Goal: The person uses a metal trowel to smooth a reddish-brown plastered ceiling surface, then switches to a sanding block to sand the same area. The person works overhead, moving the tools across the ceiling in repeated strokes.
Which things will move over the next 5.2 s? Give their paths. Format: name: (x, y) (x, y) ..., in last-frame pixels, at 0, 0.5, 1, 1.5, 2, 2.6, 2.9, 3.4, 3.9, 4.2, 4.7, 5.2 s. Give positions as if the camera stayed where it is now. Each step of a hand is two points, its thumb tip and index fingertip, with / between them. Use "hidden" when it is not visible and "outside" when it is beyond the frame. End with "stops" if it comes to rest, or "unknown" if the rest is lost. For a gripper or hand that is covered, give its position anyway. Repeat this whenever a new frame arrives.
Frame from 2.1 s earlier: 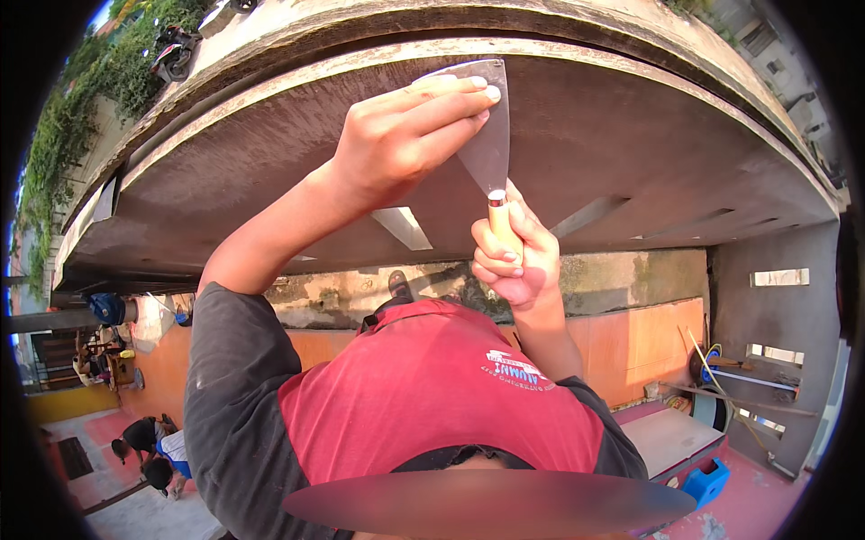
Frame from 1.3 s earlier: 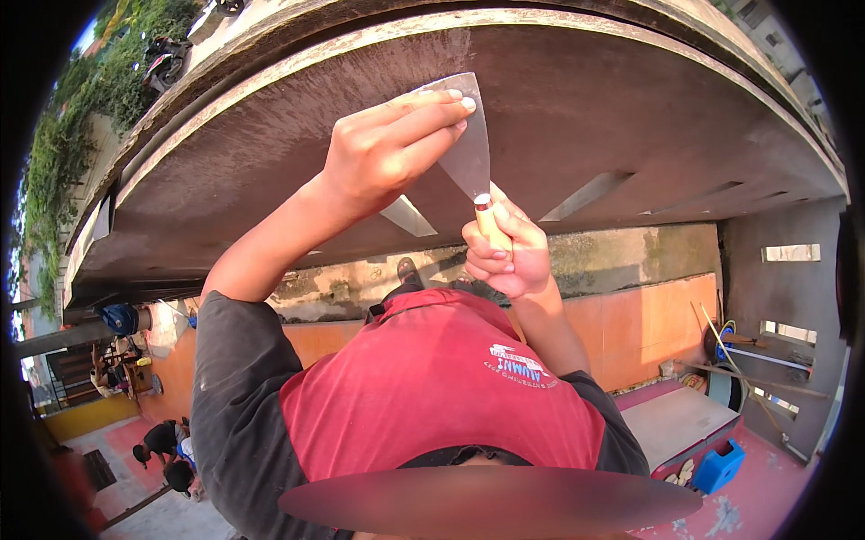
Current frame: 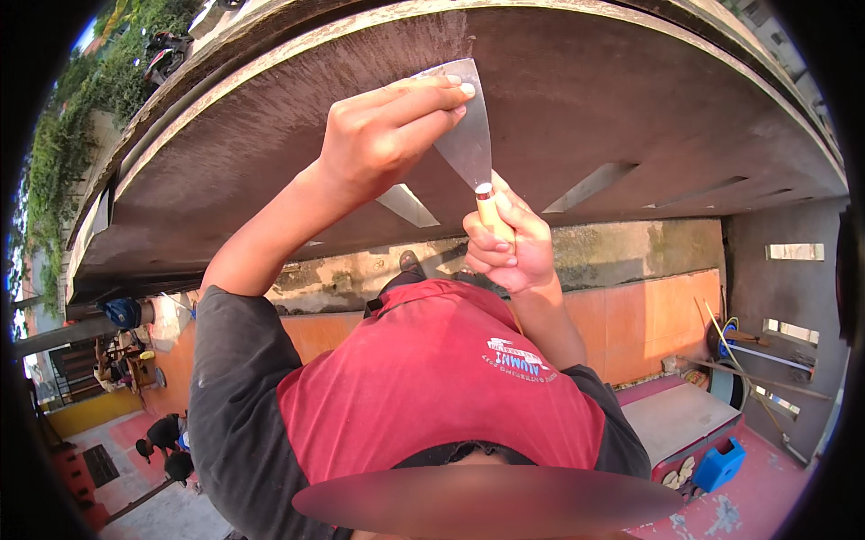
metal putty knife with wooden handle: (474, 155) (467, 156) (477, 127) (478, 126) (474, 137) (536, 185) (509, 213) (482, 180) (480, 258) (567, 270) (653, 311) (608, 290)
left hand: (441, 115)/(449, 111) (435, 123)/(443, 114) (446, 85)/(453, 77) (442, 87)/(452, 80) (442, 89)/(451, 84) (421, 245)/(432, 240) (412, 298)/(420, 294) (350, 323)/(356, 322) (341, 333)/(345, 330) (388, 324)/(398, 321) (501, 330)/(518, 328) (511, 314)/(524, 309)
right hand: (500, 191)/(463, 159) (495, 189)/(461, 157) (506, 168)/(465, 130) (507, 166)/(466, 133) (500, 171)/(466, 135) (552, 222)/(534, 196) (522, 243)/(515, 227) (506, 207)/(481, 195) (488, 270)/(480, 266) (554, 296)/(564, 279) (644, 330)/(645, 319) (607, 318)/(610, 302)

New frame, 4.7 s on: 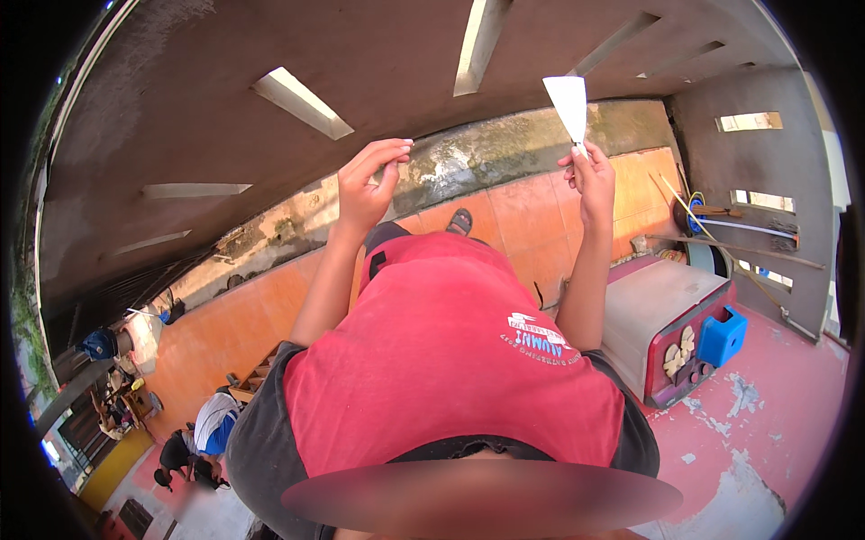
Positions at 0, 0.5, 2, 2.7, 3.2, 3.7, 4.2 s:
metal putty knife with wooden handle: (576, 130) (505, 100) (324, 13) (303, 2) (307, 6) (297, 0) (293, 11)
left hand: (392, 161)/(407, 150) (401, 144)/(412, 134) (313, 10)/outside outside outside outside outside
right hand: (572, 150)/(571, 142) (513, 128)/(513, 115) (343, 43)/(342, 25) (333, 18)/(326, 19) (334, 23)/(333, 28) (325, 7)/(325, 12) (320, 23)/(314, 30)

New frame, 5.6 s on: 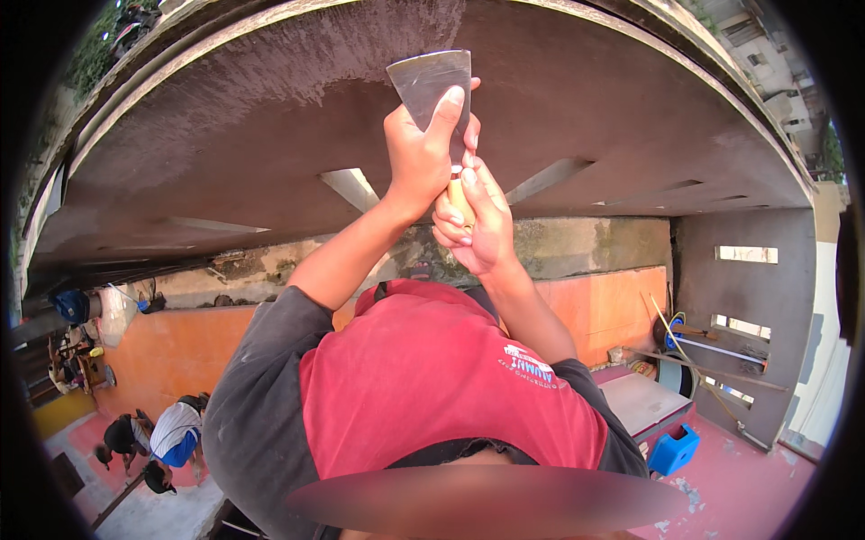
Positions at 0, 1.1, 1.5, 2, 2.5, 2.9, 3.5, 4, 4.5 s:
left hand: (459, 96)/(473, 88) (448, 105)/(459, 97) (447, 101)/(459, 96) (454, 100)/(463, 94) (447, 89)/(465, 74) (452, 102)/(465, 83) (461, 91)/(475, 71) (462, 96)/(473, 78) (465, 76)/(474, 59)
right hand: (472, 170)/(458, 167) (455, 182)/(443, 181) (460, 174)/(447, 176) (464, 174)/(450, 171) (463, 167)/(444, 153) (458, 179)/(439, 173) (464, 165)/(448, 159) (465, 170)/(449, 166) (472, 153)/(457, 149)

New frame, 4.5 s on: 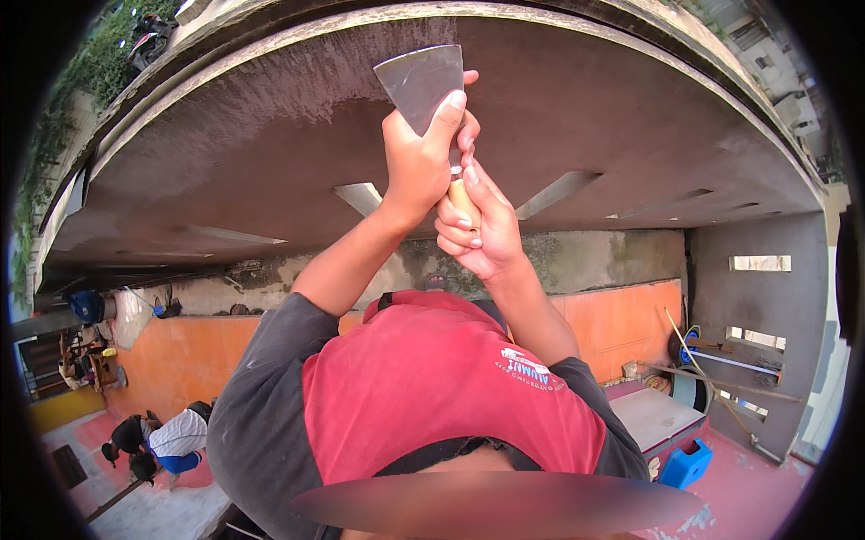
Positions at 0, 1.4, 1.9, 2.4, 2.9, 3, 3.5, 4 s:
metal putty knife with wooden handle: (445, 138) (443, 142) (502, 135) (485, 183) (472, 260) (483, 256) (472, 198) (431, 154)
left hand: (463, 91)/(472, 74) (456, 101)/(486, 93) (468, 221)/(485, 219) (422, 232)/(431, 216) (478, 253)/(479, 229) (479, 244)/(492, 229) (467, 171)/(496, 163) (436, 104)/(468, 104)
right hand: (474, 165)/(459, 162) (483, 169)/(457, 163) (519, 169)/(512, 154) (508, 208)/(497, 194) (496, 286)/(492, 258) (509, 288)/(500, 258) (503, 216)/(493, 211) (457, 181)/(457, 186)

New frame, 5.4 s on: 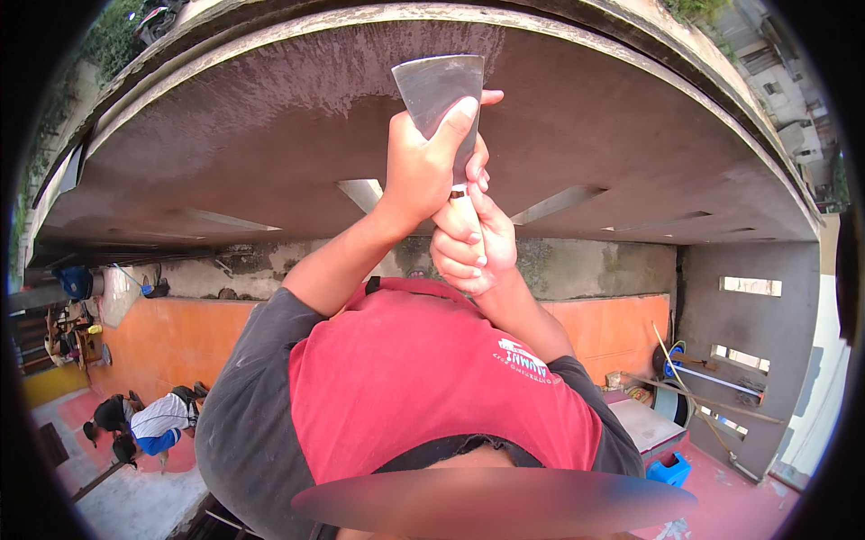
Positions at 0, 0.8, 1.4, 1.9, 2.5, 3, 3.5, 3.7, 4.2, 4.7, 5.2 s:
metal putty knife with wooden handle: (451, 153) (438, 156) (484, 144) (541, 175) (476, 171) (466, 152) (466, 161) (469, 148) (471, 152) (522, 184) (526, 124)
left hand: (474, 97)/(498, 96) (458, 98)/(483, 93) (399, 148)/(442, 148) (425, 180)/(447, 164) (478, 141)/(496, 122) (470, 109)/(480, 102) (475, 107)/(483, 100) (481, 97)/(490, 90) (482, 98)/(492, 93) (442, 167)/(463, 176) (384, 190)/(404, 190)
right hand: (477, 179)/(474, 206) (463, 178)/(459, 183) (496, 177)/(490, 143) (553, 209)/(541, 170) (498, 212)/(485, 187) (488, 184)/(479, 177) (489, 194)/(478, 183) (493, 189)/(483, 179) (492, 191)/(480, 181) (529, 219)/(518, 209) (531, 161)/(522, 148)

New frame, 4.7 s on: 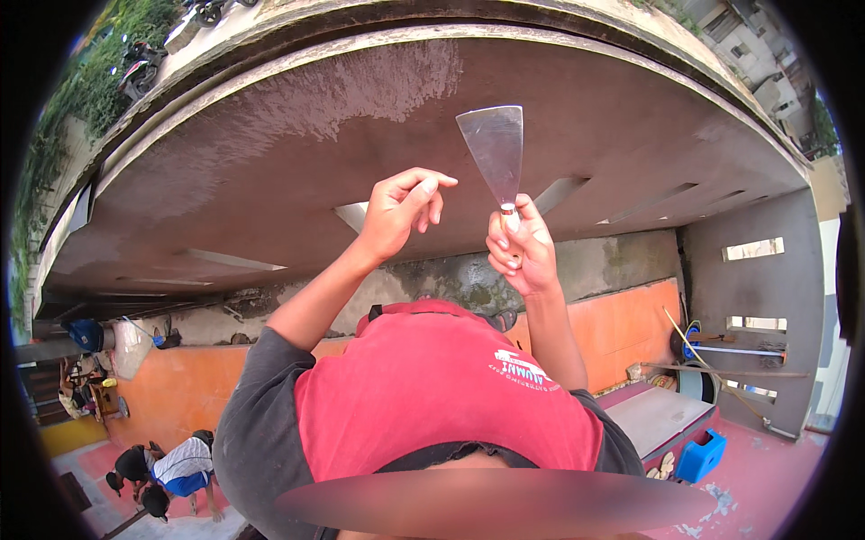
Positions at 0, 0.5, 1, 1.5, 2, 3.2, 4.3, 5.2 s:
metal putty knife with wooden handle: (503, 181) (497, 125) (460, 204) (510, 269) (473, 255) (455, 165) (454, 154) (455, 153)
left hand: (427, 176)/(448, 182) (378, 207)/(397, 205) (363, 249)/(382, 242) (421, 320)/(435, 314) (365, 310)/(381, 302) (424, 151)/(446, 129) (427, 130)/(438, 117) (424, 125)/(434, 110)
right hand: (515, 212)/(503, 205) (508, 158)/(497, 148) (471, 241)/(464, 221) (508, 300)/(510, 285) (477, 289)/(477, 277) (458, 203)/(470, 157) (451, 202)/(466, 153) (454, 200)/(472, 143)

